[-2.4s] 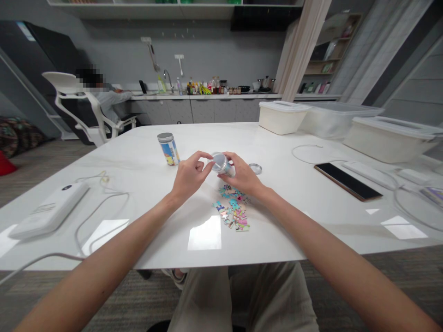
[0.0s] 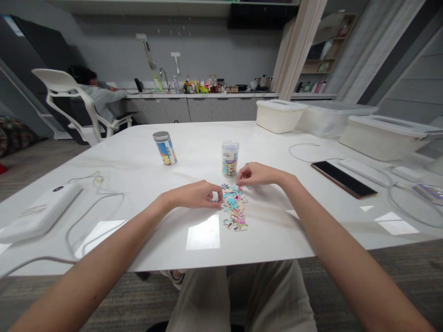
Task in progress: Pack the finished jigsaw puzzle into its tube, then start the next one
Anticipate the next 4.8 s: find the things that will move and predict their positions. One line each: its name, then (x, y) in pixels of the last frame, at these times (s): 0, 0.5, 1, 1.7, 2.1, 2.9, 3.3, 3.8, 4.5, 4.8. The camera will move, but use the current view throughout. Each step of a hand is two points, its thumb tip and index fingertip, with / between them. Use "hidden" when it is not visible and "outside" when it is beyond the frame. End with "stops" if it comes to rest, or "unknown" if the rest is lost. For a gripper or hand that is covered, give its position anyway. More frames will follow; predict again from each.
left hand: (222, 208)/(220, 206) (218, 207)/(215, 206) (215, 206)/(213, 203) (215, 203)/(212, 202) (217, 202)/(213, 202) (211, 205)/(208, 199) (212, 205)/(209, 201) (213, 204)/(209, 202) (220, 203)/(217, 198) (221, 205)/(218, 200)
right hand: (236, 184)/(239, 185) (229, 192)/(231, 191) (226, 195)/(224, 189) (225, 194)/(224, 192) (226, 197)/(224, 194) (226, 191)/(225, 187) (227, 194)/(223, 189) stops

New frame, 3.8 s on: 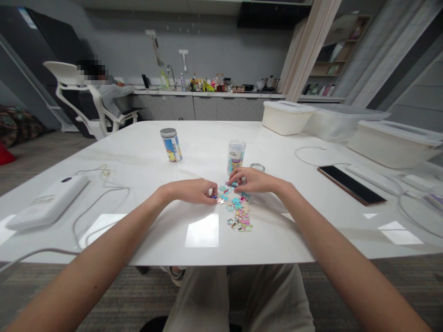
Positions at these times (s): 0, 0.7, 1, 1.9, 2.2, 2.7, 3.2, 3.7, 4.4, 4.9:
small blue jigsaw piece: hidden hidden hidden hidden hidden (237, 187) (236, 188) (242, 136) hidden hidden
left hand: (217, 203)/(213, 201) (224, 203)/(221, 197) (225, 204)/(222, 199) (219, 201)/(214, 198) (217, 203)/(215, 199) (216, 201)/(215, 199) (218, 203)/(216, 200) (216, 204)/(216, 201) (216, 202)/(216, 199) (215, 200)/(213, 196)
right hand: (235, 192)/(229, 189) (235, 193)/(231, 187) (234, 194)/(229, 188) (235, 193)/(229, 188) (238, 193)/(233, 188) (238, 192)/(233, 189) (238, 194)/(236, 192) (241, 141)/(238, 137) (230, 160)/(225, 164) (219, 199)/(218, 196)

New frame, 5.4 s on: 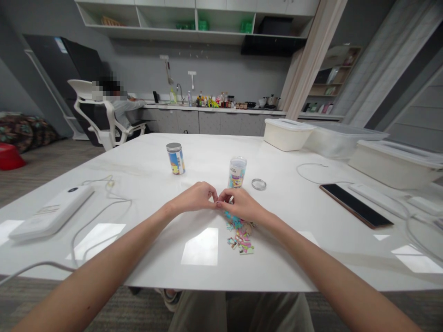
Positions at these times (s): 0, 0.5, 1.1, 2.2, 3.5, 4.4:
pile of colorful jigsaw pieces: (240, 231) (240, 231) (240, 231) (238, 225) (236, 222) (235, 222)
small purple jigsaw piece: (217, 203) (242, 157) hidden hidden hidden hidden
left hand: (223, 206)/(215, 204) (228, 204)/(223, 196) (229, 225)/(229, 207) (228, 219)/(227, 210) (231, 232)/(235, 225) (232, 226)/(235, 225)
right hand: (220, 204)/(219, 206) (246, 157)/(243, 157) (246, 199)/(245, 194) (249, 230)/(248, 221) (246, 232)/(248, 223) (245, 230)/(249, 222)

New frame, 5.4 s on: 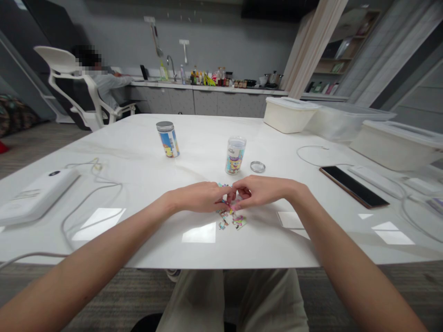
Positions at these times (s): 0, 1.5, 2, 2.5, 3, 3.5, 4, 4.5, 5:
pile of colorful jigsaw pieces: (232, 207) (230, 207) (229, 203) (229, 202) (227, 199) (228, 197) (228, 198) (229, 199) (229, 201)
left hand: (228, 207)/(229, 204) (223, 198)/(224, 198) (228, 213)/(227, 206) (232, 213)/(234, 210) (223, 196)/(220, 195) (215, 208)/(216, 184) (222, 199)/(218, 187) (220, 197)/(216, 189) (221, 196)/(220, 187)
right hand: (236, 210)/(234, 205) (240, 210)/(238, 206) (243, 215)/(240, 211) (243, 214)/(247, 208) (247, 194)/(245, 195) (245, 204)/(237, 185) (241, 199)/(232, 183) (242, 197)/(236, 186) (241, 199)/(233, 188)

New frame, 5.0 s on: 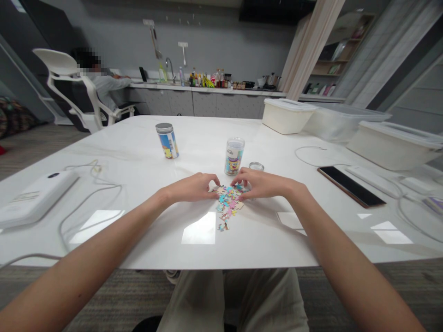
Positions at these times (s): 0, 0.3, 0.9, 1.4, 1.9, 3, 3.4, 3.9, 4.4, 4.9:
left hand: (220, 196)/(220, 188) (223, 196)/(221, 192) (215, 188)/(220, 191) (216, 185)/(218, 189) (222, 181)/(223, 186) (234, 187)/(239, 177) (228, 187)/(233, 179) (228, 188)/(236, 178) (217, 201)/(218, 186) (221, 197)/(219, 196)
right hand: (240, 200)/(232, 188) (234, 199)/(229, 191) (242, 209)/(243, 202) (242, 202)/(244, 199) (226, 185)/(230, 188) (243, 148)/(241, 153) (242, 153)/(235, 154) (233, 163)/(235, 156) (237, 164)/(241, 154) (236, 163)/(241, 155)

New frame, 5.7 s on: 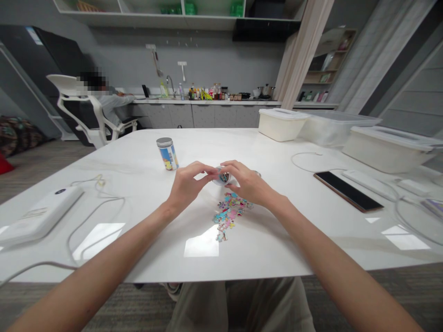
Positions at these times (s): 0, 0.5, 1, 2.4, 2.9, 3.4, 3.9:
clear puzzle tube with pastel label: (226, 175) (228, 173) (236, 172) stops
pile of colorful jigsaw pieces: (230, 211) (230, 211) (233, 209) (235, 208) (239, 209) (240, 211) (238, 213)
left hand: (218, 174)/(216, 174) (219, 178)/(222, 172) (227, 223)/(235, 208) (226, 205)/(230, 205) (232, 208)/(237, 208) (232, 206)/(234, 211) (229, 202)/(233, 206)
right hand: (230, 183)/(220, 176) (229, 181)/(222, 161) (237, 171)/(238, 152) (236, 172)/(237, 154) stops

